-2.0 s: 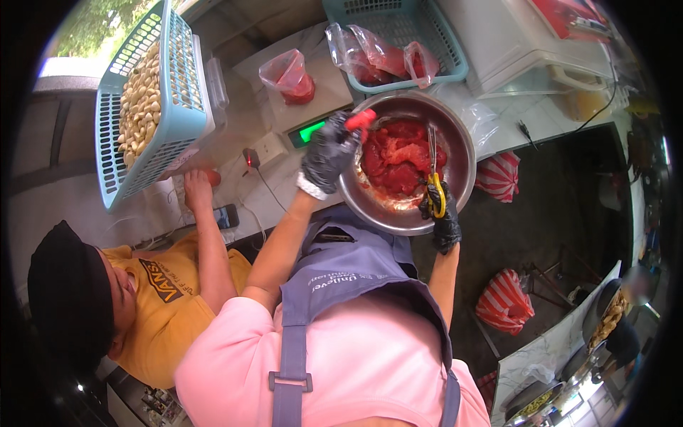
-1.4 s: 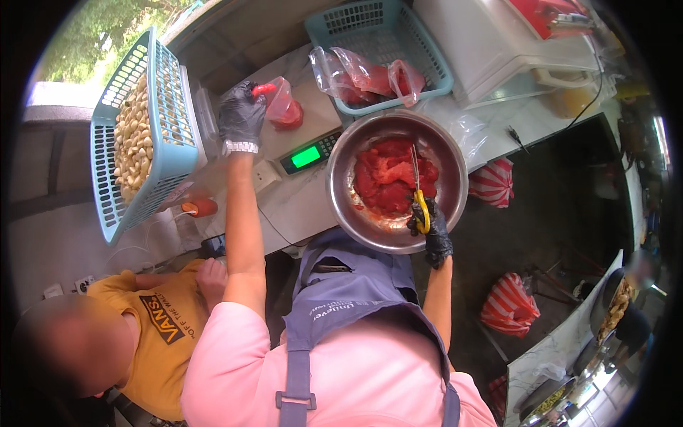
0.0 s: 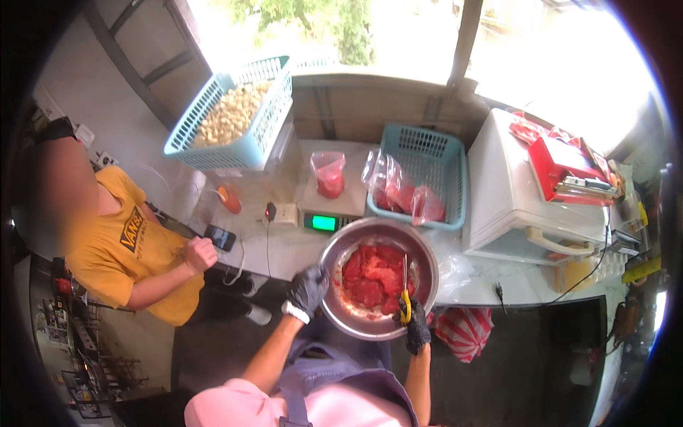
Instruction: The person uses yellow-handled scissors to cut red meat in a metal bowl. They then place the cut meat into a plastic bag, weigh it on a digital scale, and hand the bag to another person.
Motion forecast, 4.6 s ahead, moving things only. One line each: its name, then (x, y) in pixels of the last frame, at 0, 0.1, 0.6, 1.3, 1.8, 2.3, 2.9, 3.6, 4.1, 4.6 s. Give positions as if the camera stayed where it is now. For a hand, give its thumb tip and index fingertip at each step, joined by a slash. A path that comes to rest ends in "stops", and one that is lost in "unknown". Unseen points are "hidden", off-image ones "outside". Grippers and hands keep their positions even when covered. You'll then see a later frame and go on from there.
yellow-handled scissors: (406, 291) (404, 296) (383, 309) (353, 380) outside hidden hidden hidden hidden hidden
left hand: (327, 273)/(324, 273) (330, 288)/(328, 289) (310, 302)/(316, 308) (259, 361)/(267, 365) (270, 405)/(272, 402) (350, 420)/(348, 420) (333, 420)/(334, 422) outside outside outside
right hand: (403, 300)/(400, 300) (402, 304)/(399, 305) (384, 317)/(377, 319) (349, 397)/(350, 387) outside unknown

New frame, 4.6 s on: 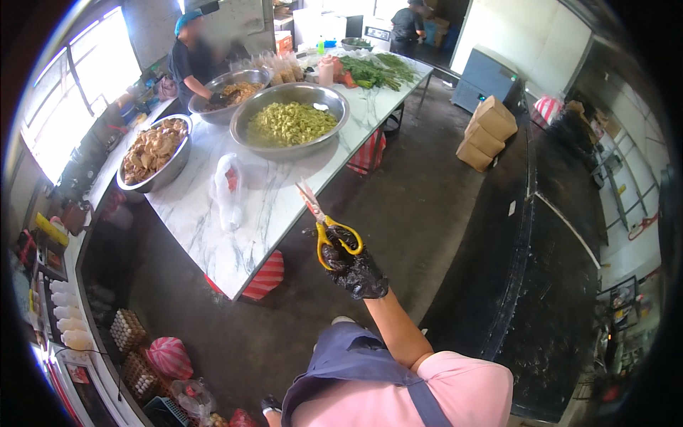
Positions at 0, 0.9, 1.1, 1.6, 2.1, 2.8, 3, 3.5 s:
yellow-handled scissors: (323, 222) (357, 172) (350, 176) (296, 190) (289, 209) (256, 250) (243, 271) (176, 280)
left hand: (277, 398)/(275, 397) (269, 344)/(270, 349) (277, 360)/(279, 365) (274, 372)/(277, 372) (294, 378)/(296, 375) (334, 407)/(333, 402) (358, 412)/(356, 407) (359, 419)/(353, 416)
right hand: (338, 231)/(326, 226) (369, 183)/(356, 177) (360, 184)/(347, 181) (302, 214)/(297, 209) (302, 229)/(297, 221) (279, 258)/(269, 255) (266, 274)/(253, 269) (203, 290)/(189, 281)

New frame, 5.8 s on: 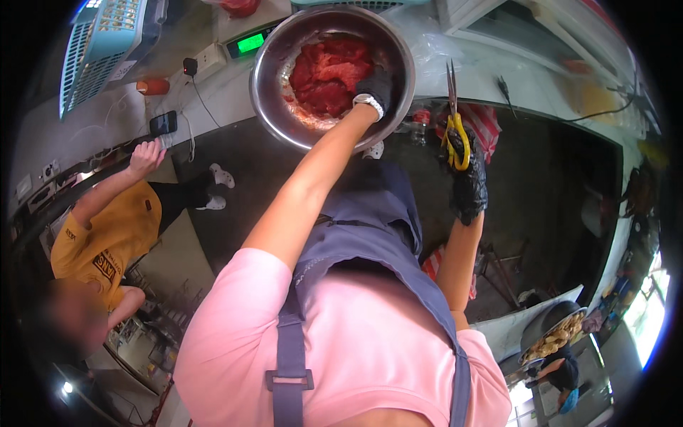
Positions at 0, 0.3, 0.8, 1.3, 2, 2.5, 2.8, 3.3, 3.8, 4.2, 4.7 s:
yellow-handled scissors: (455, 117) (464, 123) (447, 112) (390, 112) (413, 123) (415, 114) (410, 111) (397, 112) (328, 112) (319, 102) (316, 93)
slab of raw red meat: (329, 75) (330, 74) (335, 74) (342, 79) stops
left hand: (385, 86)/(385, 76) (384, 72)/(382, 71) (357, 84)/(356, 75) (308, 100)/(310, 85) (357, 105)/(359, 101) (324, 79)/(324, 69) (331, 52)/(334, 43) (306, 71)/(301, 61) (305, 71)/(301, 65) stops
right hand: (453, 135)/(450, 131) (464, 137)/(457, 135) (444, 129)/(441, 119) (383, 122)/(382, 118) (408, 133)/(407, 128) (405, 127)/(405, 122) (403, 124)/(402, 118) (392, 125)/(391, 120) (335, 132)/(324, 125) (318, 130)/(311, 122) (318, 114)/(316, 97)

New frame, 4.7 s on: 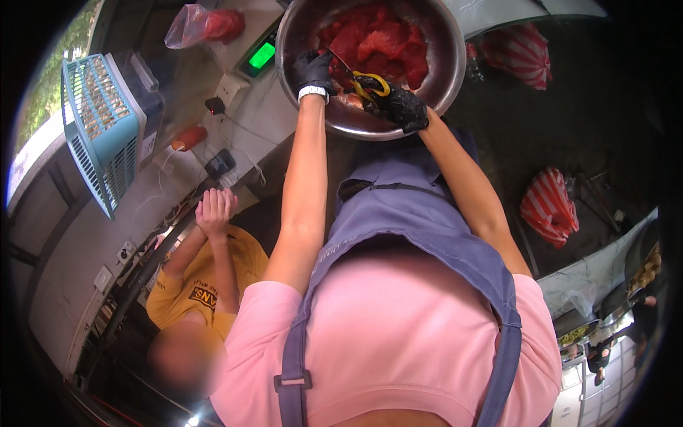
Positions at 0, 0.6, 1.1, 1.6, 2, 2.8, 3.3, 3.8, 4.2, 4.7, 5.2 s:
yellow-handled scissors: (355, 77) (357, 74) (377, 62) (390, 66) (395, 68) (395, 64) (400, 61) (402, 63) (401, 68) (419, 78) (403, 70)
small piece of red meat: hidden (334, 72) (316, 67) (171, 39) (181, 25) hidden hidden hidden hidden hidden hidden
slab of raw red meat: (374, 47) (355, 49) stops
left hand: (330, 54)/(326, 52) (331, 56)/(322, 53) (316, 60)/(316, 59) (173, 39)/(169, 34) (182, 20)/(176, 15) (168, 20)/(162, 25) (158, 29)/(154, 32) (218, 57)/(214, 54) (161, 73)/(168, 70) (190, 98)/(196, 94) (196, 84)/(202, 84)
right hand: (369, 97)/(358, 82) (370, 100)/(356, 81) (378, 71)/(372, 75) (388, 77)/(384, 81) (394, 78)/(389, 83) (391, 74)/(388, 80) (397, 71)/(393, 77) (401, 74)/(401, 80) (397, 80)/(398, 82) (426, 93)/(435, 81) (398, 84)/(414, 73)

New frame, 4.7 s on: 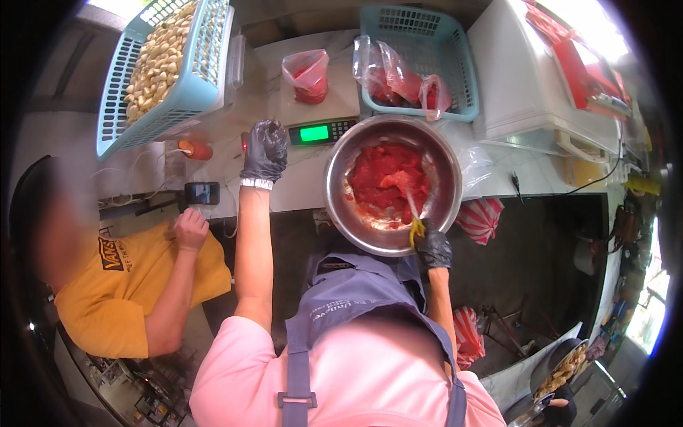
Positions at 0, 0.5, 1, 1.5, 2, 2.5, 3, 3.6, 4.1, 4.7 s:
yellow-handled scissors: (414, 217) (403, 206) (367, 196) stops
clear plastic bag of red meat: (306, 77) (306, 77) (306, 77) (306, 77) (314, 76) (304, 83) (301, 91) (305, 72) (409, 3) (418, 68)
left hand: (256, 122)/(266, 125) (276, 119)/(283, 124) (265, 104)/(275, 105) (277, 80)/(283, 84) (288, 76)/(292, 84) (289, 89)/(288, 95) (282, 81)/(283, 90) (277, 57)/(265, 59) outside (405, 53)/(392, 43)
right hand: (417, 231)/(425, 224) (398, 215)/(411, 212) (412, 226)/(418, 225) (342, 77)/(334, 76) (342, 68)/(335, 69) (321, 73)/(318, 73) (316, 74)/(322, 76) (333, 46)/(347, 45) outside (447, 66)/(452, 66)

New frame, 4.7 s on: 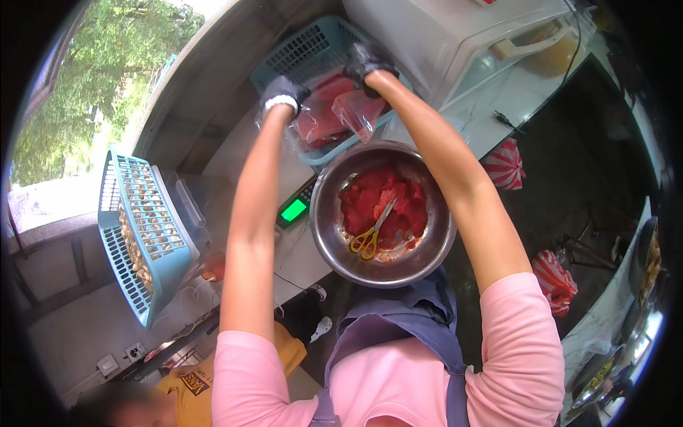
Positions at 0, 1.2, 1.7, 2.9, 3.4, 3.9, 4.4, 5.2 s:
clear plastic bag of red meat: (326, 94) (325, 99) (328, 99) (340, 85) stops
empty clear plastic bag: hidden hidden hidden (436, 140) (432, 141) (475, 165) (498, 287) (532, 313)
left hand: (304, 90)/(289, 90) (299, 93)/(289, 91) (306, 92)/(292, 92) (424, 135)/(416, 117) (415, 128)/(413, 119) (451, 181)/(452, 162) (465, 290)/(464, 282) (512, 344)/(514, 337)
right hand: (346, 69)/(353, 64) (355, 71)/(360, 69) (353, 78)/(362, 75) (494, 243)/(495, 240) (498, 258)/(499, 255) (486, 248)/(481, 235) (467, 315)/(476, 308) (508, 329)/(509, 323)

